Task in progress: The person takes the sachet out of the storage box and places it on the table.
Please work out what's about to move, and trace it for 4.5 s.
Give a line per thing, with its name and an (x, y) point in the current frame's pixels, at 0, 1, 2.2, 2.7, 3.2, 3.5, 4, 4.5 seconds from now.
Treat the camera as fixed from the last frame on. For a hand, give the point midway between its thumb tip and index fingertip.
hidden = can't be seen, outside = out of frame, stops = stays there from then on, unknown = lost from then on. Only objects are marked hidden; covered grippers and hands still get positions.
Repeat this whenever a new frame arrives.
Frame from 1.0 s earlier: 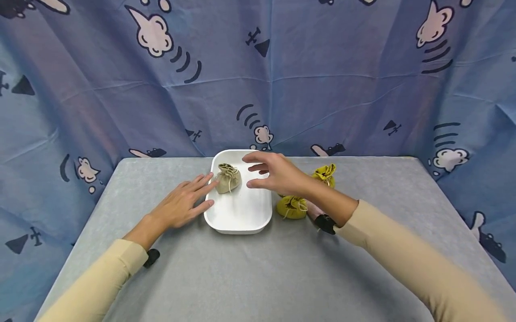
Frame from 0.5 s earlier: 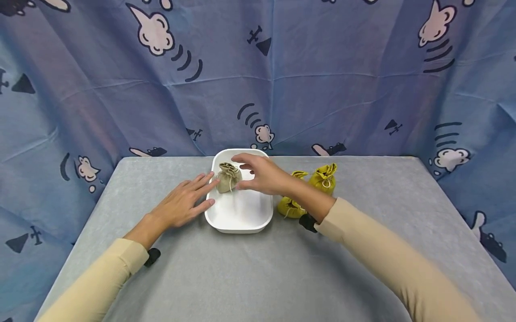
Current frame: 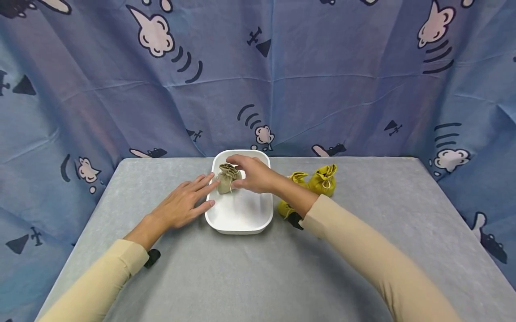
beige drawstring sachet: (229, 180) (227, 181) (248, 178) (268, 173) (309, 171) (332, 170) (353, 178) (351, 190)
right hand: (237, 173) (235, 170) (253, 161) (278, 153) (324, 151) (349, 150) (368, 159) (365, 171)

